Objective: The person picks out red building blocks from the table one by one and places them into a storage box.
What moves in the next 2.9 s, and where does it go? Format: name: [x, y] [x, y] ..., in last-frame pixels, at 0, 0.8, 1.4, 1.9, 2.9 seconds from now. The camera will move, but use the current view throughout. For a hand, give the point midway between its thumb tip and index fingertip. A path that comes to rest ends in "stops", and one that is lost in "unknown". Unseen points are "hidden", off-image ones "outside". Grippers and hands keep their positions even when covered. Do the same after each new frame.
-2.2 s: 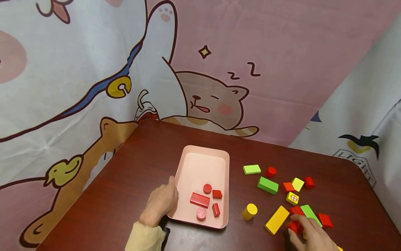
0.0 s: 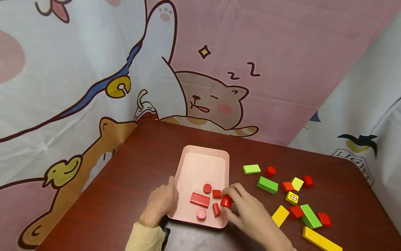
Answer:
large red cylinder block: [226, 202] [196, 207] [186, 210] stops
right hand: [225, 205] [193, 211] [187, 213] [188, 215] [198, 215]

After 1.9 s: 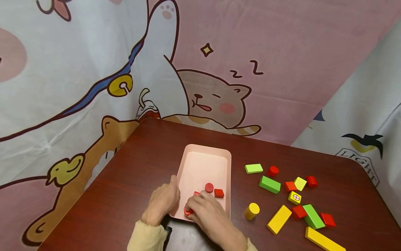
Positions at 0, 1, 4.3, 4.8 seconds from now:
right hand: [189, 214] [199, 214] unknown

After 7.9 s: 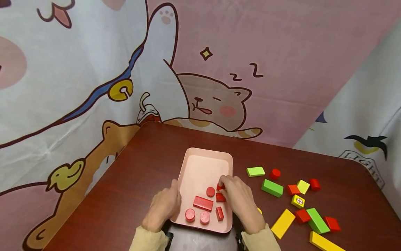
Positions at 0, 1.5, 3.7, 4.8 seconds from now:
red rectangular block: [303, 215] [303, 215] [299, 214] [278, 195]
right hand: [223, 192] [233, 193] [300, 216] [278, 197]

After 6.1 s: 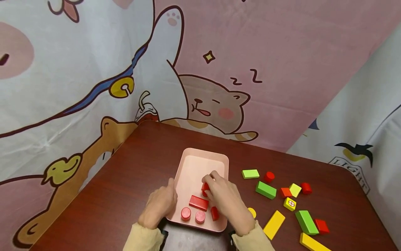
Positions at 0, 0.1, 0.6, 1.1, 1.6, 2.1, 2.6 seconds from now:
red rectangular block: [206, 186] [202, 187] [196, 188] stops
right hand: [206, 189] [203, 189] [199, 191] [198, 192] [200, 192] [216, 195] [234, 199]

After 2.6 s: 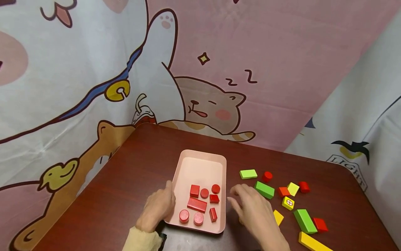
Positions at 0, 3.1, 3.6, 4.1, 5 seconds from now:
red cube block: [320, 224] hidden [312, 213] [273, 204] [226, 192]

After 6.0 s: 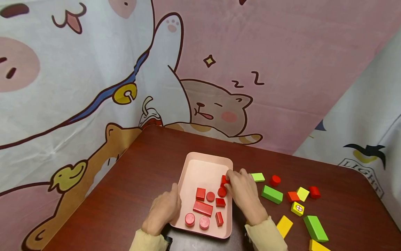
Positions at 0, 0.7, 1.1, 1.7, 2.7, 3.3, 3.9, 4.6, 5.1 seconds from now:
red triangular block: [293, 197] [293, 197] [293, 197] [293, 197] [293, 197] [293, 197] [292, 195] [293, 191] [287, 186]
right hand: [229, 185] [228, 184] [229, 183] [237, 188] [278, 190] [296, 196] [296, 196] [296, 193] [290, 189]

